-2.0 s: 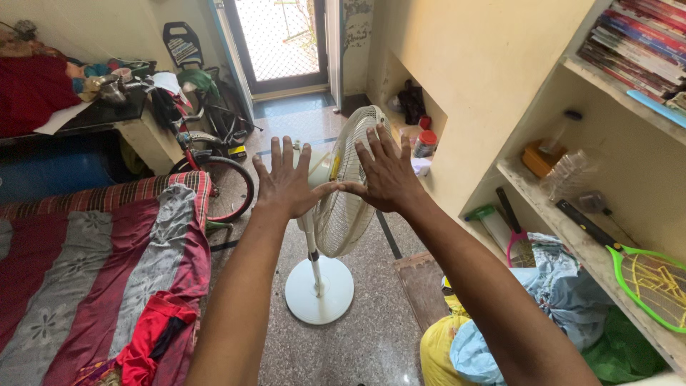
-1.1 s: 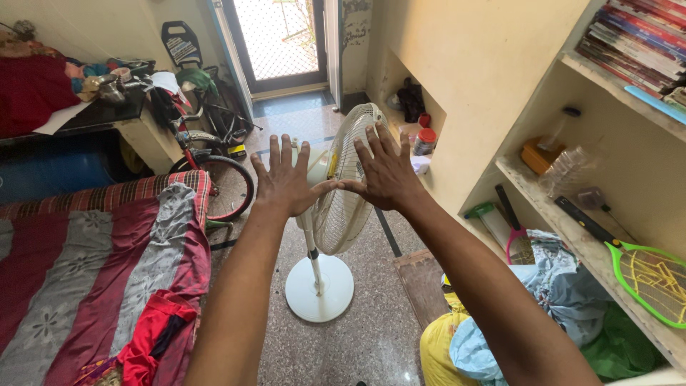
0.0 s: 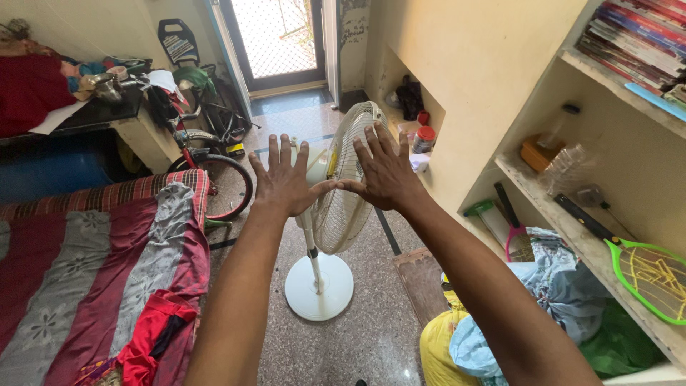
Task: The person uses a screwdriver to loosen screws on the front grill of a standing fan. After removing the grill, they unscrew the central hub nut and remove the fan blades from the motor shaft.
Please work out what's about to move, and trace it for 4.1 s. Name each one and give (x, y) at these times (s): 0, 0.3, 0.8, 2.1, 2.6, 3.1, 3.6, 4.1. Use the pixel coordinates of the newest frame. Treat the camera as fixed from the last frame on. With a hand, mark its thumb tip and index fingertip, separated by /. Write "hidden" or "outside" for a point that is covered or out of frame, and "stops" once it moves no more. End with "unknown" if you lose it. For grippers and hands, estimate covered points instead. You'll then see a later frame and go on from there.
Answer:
white pedestal fan: (338, 188) (338, 188) (338, 188) (345, 175) (347, 168) (348, 166) (345, 164) (343, 173)
yellow-handled screwdriver: (332, 164) (332, 164) (332, 164) (332, 164) (351, 155) (375, 144) (375, 143) (386, 146)
left hand: (337, 184)/(304, 142) (321, 198)/(304, 153) (306, 197)/(313, 175) (332, 180)/(334, 157) (337, 161)/(338, 148) (369, 158)/(372, 133) (381, 170)/(379, 151) (344, 165)/(331, 151)
right hand: (338, 186)/(359, 137) (350, 201)/(363, 153) (356, 214)/(366, 166) (378, 196)/(379, 178) (381, 190)/(388, 172) (391, 150)/(382, 150) (381, 154)/(376, 152) (392, 155)/(382, 158)

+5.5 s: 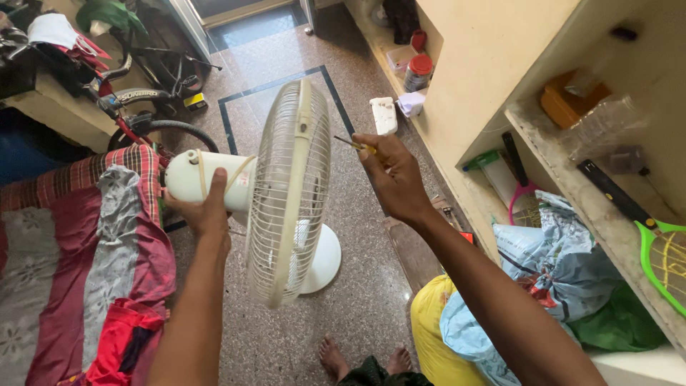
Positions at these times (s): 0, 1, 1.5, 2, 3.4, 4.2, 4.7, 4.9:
white pedestal fan: (279, 197) (305, 200) (289, 205) (268, 202) (227, 181) (230, 162) (219, 160) (212, 162)
yellow-handled screwdriver: (362, 148) (355, 174) (338, 196) (307, 218) (288, 112) (266, 99) (259, 98) (259, 103)
left hand: (222, 170)/(164, 180) (265, 214)/(249, 212) (256, 194)/(247, 191) (249, 183)/(245, 178) (243, 148)/(216, 118) (237, 142)/(217, 130) (235, 139)/(217, 124) (236, 137)/(221, 123)
right hand: (362, 155)/(355, 140) (349, 180)/(343, 187) (325, 201)/(325, 200) (275, 237)/(298, 191) (297, 119)/(291, 109) (273, 97)/(265, 95) (264, 94)/(258, 95) (264, 88)/(257, 94)

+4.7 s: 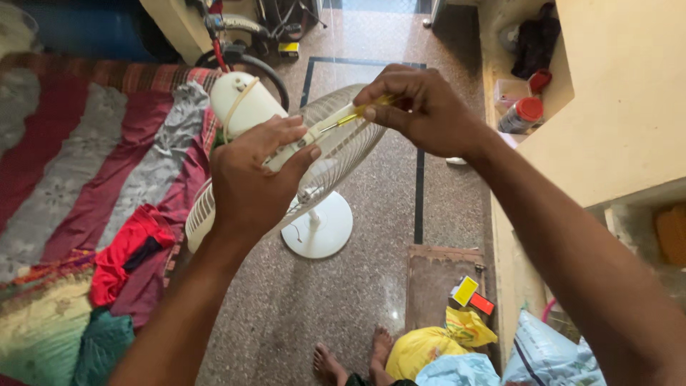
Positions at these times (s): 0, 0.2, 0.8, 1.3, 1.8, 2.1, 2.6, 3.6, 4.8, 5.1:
right hand: (366, 114)/(358, 110) (369, 108)/(357, 108) (367, 113)/(363, 115) (358, 113)/(353, 113) (358, 116)/(355, 116) (360, 114)/(357, 114) (362, 112)/(361, 107) (360, 116)/(363, 109) (364, 114)/(379, 128) (361, 121)/(361, 116)

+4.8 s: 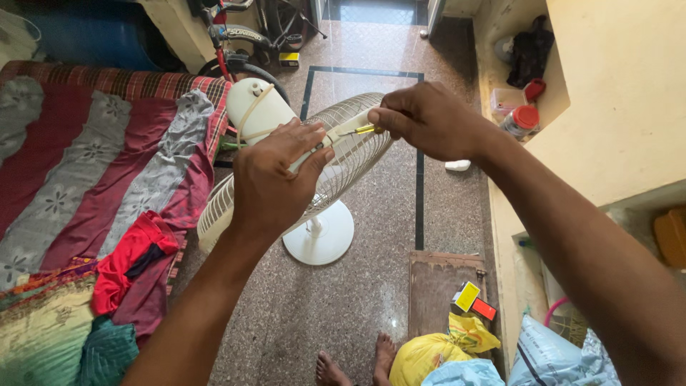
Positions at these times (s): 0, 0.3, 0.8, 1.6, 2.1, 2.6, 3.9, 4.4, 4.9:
right hand: (372, 117)/(386, 131) (370, 124)/(370, 119) (373, 118)/(382, 128) (369, 120)/(380, 126) (367, 128)/(373, 125) (369, 124)/(371, 122) (373, 120)/(376, 124) (371, 126)/(384, 139) (369, 136)/(372, 128)

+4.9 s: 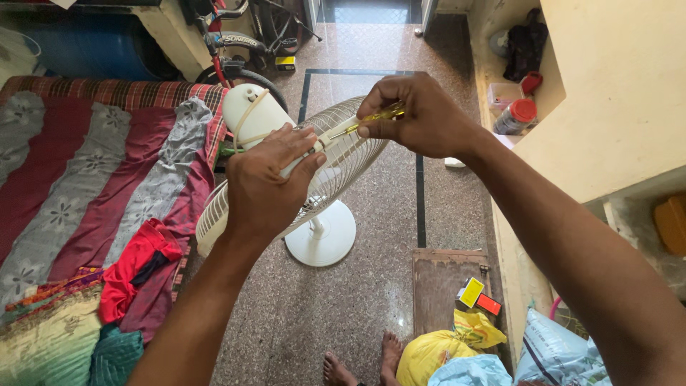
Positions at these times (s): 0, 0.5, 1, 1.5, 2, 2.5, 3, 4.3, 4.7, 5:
yellow-handled screwdriver: (363, 123) (363, 122) (361, 127) (369, 124) (363, 131) (356, 136) (356, 137) (363, 125) stops
right hand: (359, 134)/(362, 125) (360, 127)/(358, 122) (365, 131)/(362, 127) (364, 140)/(362, 120) (353, 148)/(348, 125) (341, 148)/(334, 134) (342, 160)/(338, 124) (365, 125)/(361, 122) (363, 121)/(369, 129) (360, 123)/(365, 124)

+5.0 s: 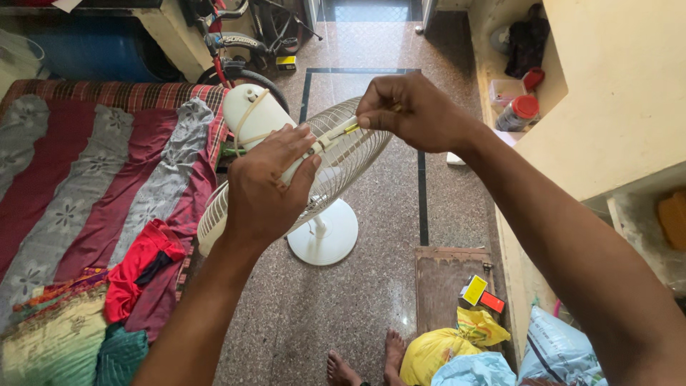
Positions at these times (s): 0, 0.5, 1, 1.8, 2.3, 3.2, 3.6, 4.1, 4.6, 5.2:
yellow-handled screwdriver: (357, 125) (356, 130) (364, 121) (370, 143) (365, 141) (365, 145) (377, 123) (365, 122) (360, 127) (358, 125)
right hand: (359, 122)/(364, 123) (359, 107)/(375, 124) (357, 136)/(366, 124) (351, 135)/(340, 119) (348, 131)/(348, 126) (354, 130)/(347, 122) (365, 141)/(371, 121) (371, 122)/(367, 120) (369, 123)/(381, 131) (365, 122)/(362, 123)

